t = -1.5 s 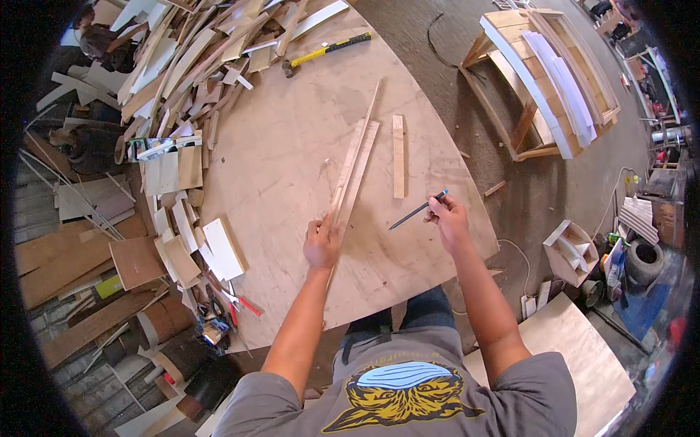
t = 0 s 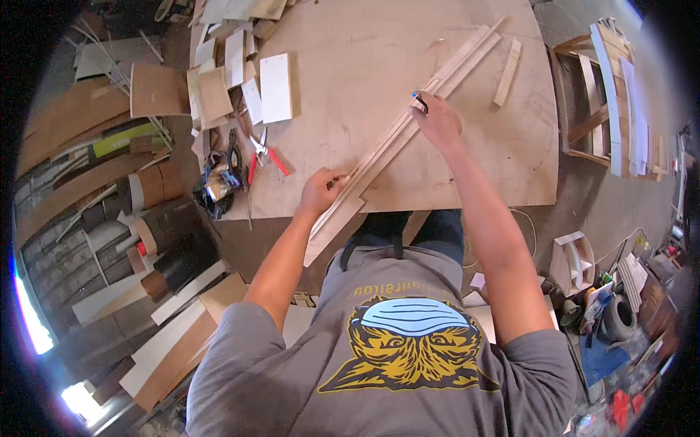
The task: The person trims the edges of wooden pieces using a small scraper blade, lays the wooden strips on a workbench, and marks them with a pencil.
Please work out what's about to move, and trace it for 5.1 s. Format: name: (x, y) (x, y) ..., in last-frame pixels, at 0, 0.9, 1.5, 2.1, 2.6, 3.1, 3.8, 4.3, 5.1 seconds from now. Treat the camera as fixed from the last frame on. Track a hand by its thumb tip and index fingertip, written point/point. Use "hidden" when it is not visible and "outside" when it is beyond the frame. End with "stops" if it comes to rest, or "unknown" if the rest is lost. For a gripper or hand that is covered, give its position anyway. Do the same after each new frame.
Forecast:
black pencil with blue end: (422, 104) (428, 117) (429, 124) (525, 71) (517, 33) (517, 35) (524, 86) (495, 66) (521, 52)
short wooden block: (507, 73) (507, 73) (507, 73) (507, 73) (507, 73) (507, 73) (512, 64) (488, 47) (475, 47)
long thin wooden strip: (396, 128) (392, 135) (413, 115) (468, 56) (495, 33) (500, 31) (492, 34) (468, 13) (470, 6)
long tapered plywood piece: (392, 149) (391, 151) (392, 147) (456, 79) (433, 94) stops
left hand: (347, 181)/(343, 174) (337, 212)/(333, 199) (336, 212)/(331, 200) (464, 94)/(459, 64) (487, 58)/(479, 32) (487, 56)/(486, 34) (475, 50)/(482, 35) (473, 27)/(469, 23) (481, 37)/(488, 25)
right hand: (413, 109)/(418, 97) (411, 116)/(413, 104) (407, 121)/(411, 111) (499, 70)/(504, 50) (501, 39)/(496, 23) (500, 40)/(497, 27) (507, 70)/(521, 71) (485, 52)/(497, 54) (515, 43)/(514, 46)

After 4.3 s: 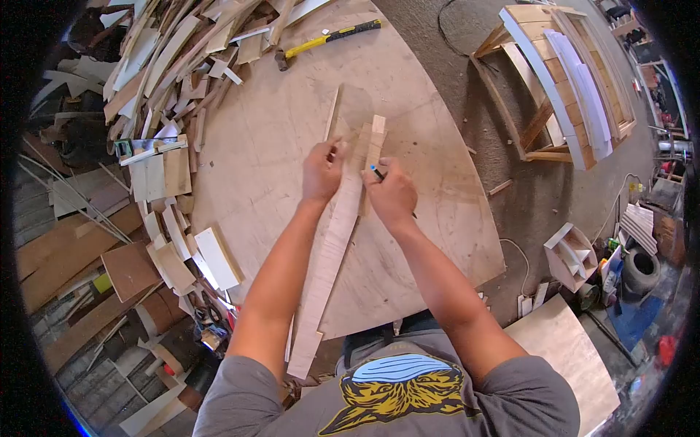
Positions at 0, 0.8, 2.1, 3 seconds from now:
black pencil with blue end: (385, 181) (408, 151) (381, 164) (381, 166)
left hand: (345, 150)/(343, 140) (363, 148)/(367, 126) (365, 147)/(367, 125) (358, 147)/(358, 125)
right hand: (368, 173)/(385, 163) (397, 144)/(398, 146) (375, 154)/(376, 142) (375, 159)/(377, 146)

